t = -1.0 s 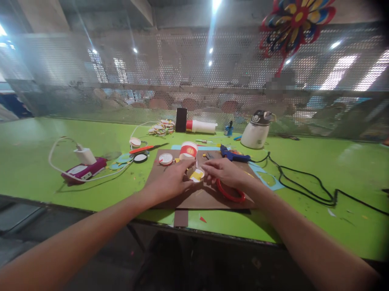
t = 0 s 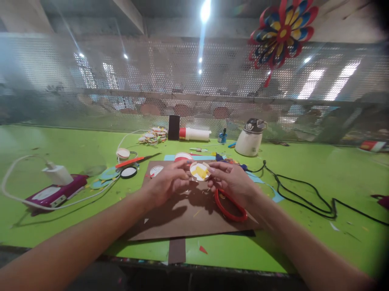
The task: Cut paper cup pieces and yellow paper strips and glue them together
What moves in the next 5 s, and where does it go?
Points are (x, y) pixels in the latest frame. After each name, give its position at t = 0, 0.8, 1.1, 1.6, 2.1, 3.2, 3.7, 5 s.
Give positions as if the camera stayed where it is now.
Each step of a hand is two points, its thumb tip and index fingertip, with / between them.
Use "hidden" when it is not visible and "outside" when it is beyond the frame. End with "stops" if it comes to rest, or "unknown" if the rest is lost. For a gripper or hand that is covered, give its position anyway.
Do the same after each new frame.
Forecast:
white paper cup disc with yellow pieces: (200, 171) (193, 184) (192, 181) (193, 182) (192, 181) (195, 186) (194, 185) (186, 185)
blue hot glue gun: (226, 161) (226, 161) (226, 161) (226, 161) (224, 163) (229, 153) (248, 145) (217, 180)
left hand: (193, 178)/(199, 163) (197, 183)/(201, 186) (195, 183)/(195, 186) (194, 183)/(195, 182) (193, 184)/(192, 180) (196, 187)/(198, 188) (194, 189)/(196, 187) (185, 188)/(191, 188)
right hand: (206, 170)/(204, 168) (197, 181)/(197, 179) (219, 157)/(220, 162) (229, 158)/(231, 155) (226, 168)/(226, 163) (231, 157)/(232, 152) (237, 144)/(235, 144) (211, 189)/(219, 201)

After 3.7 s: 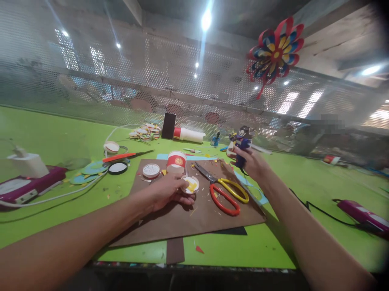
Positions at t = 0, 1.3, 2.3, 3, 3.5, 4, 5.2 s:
white paper cup disc with yellow pieces: (191, 185) (183, 184) stops
blue hot glue gun: (241, 150) (207, 179) stops
left hand: (192, 188)/(194, 187) (182, 188)/(188, 187) stops
right hand: (233, 148)/(230, 148) (209, 189)/(216, 202) (207, 187)/(214, 199) (207, 188)/(216, 201) (207, 189)/(216, 200) (208, 188)/(216, 200) (207, 190)/(214, 202)

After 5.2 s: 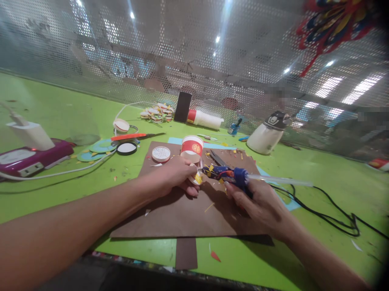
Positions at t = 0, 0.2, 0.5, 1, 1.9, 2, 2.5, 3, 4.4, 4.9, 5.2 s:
white paper cup disc with yellow pieces: (197, 176) (197, 176) (198, 177) (197, 176) (197, 176) (198, 176) (199, 177) (202, 174) (208, 183) stops
blue hot glue gun: (230, 175) (231, 174) (231, 174) (231, 175) (233, 174) (235, 173) (252, 162) (233, 159) stops
left hand: (197, 180)/(204, 181) (197, 179)/(203, 180) (197, 179)/(203, 180) (196, 179)/(202, 180) (197, 179)/(204, 181) (197, 178)/(204, 180) (199, 179)/(204, 179) (202, 179)/(205, 173) (211, 187)/(213, 180) (213, 193)/(220, 185) (211, 191)/(215, 184)
right hand: (228, 185)/(235, 201) (229, 185)/(236, 199) (229, 184)/(238, 200) (229, 187)/(239, 200) (231, 185)/(239, 198) (231, 184)/(240, 199) (245, 170)/(246, 167) (236, 167)/(236, 162) (218, 184)/(217, 190) (216, 193)/(216, 197) (215, 191)/(217, 195)

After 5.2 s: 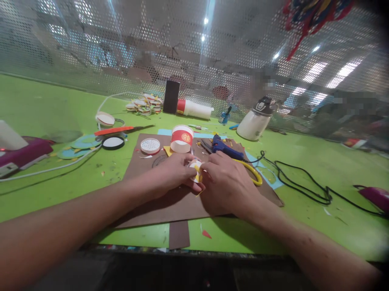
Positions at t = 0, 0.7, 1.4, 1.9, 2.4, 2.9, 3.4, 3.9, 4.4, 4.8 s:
small yellow paper strip: hidden hidden (201, 162) (206, 162) (208, 167) (209, 176) (207, 177) (206, 178) (201, 170) (201, 168)
left hand: (201, 177)/(205, 171) (203, 178)/(206, 174) (202, 171)/(206, 171) (203, 161)/(208, 169) (202, 170)/(205, 170) (204, 172)/(205, 176) (207, 173)/(206, 171) (205, 178)/(203, 171) (201, 174)/(198, 168) (199, 174)/(198, 169)
right hand: (205, 177)/(207, 181) (205, 176)/(206, 182) (206, 165)/(201, 167) (204, 167)/(207, 168) (212, 173)/(212, 171) (209, 180)/(212, 181) (207, 179)/(211, 180) (206, 178)/(210, 180) (200, 176)/(206, 180) (203, 173)/(208, 178)

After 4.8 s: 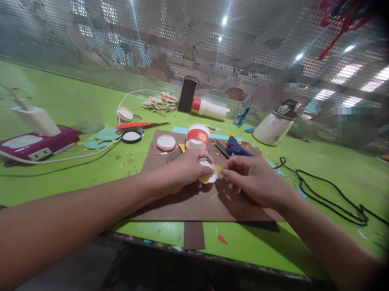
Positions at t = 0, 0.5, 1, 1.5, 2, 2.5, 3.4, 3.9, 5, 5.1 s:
white paper cup disc with yellow pieces: (208, 171) (210, 176) (211, 179) (208, 175) (208, 174) (210, 177) stops
small yellow paper strip: (218, 169) (218, 179) (221, 181) (218, 177) (217, 172) (218, 172) (218, 173) (218, 171) (222, 168) (222, 168)
left hand: (215, 175)/(215, 170) (216, 177)/(218, 171) (222, 180)/(221, 175) (219, 176)/(215, 172) (214, 174)/(216, 171) (214, 176)/(217, 166) (213, 177)/(217, 164) (214, 176)/(218, 163) (215, 175)/(217, 165) (215, 175)/(217, 166)
right hand: (220, 174)/(225, 181) (223, 185)/(228, 187) (225, 185)/(231, 189) (217, 177)/(228, 185) (219, 173)/(225, 179) (221, 176)/(227, 182) (223, 176)/(229, 183) (223, 174)/(226, 181) (224, 170)/(230, 180) (225, 170)/(231, 180)

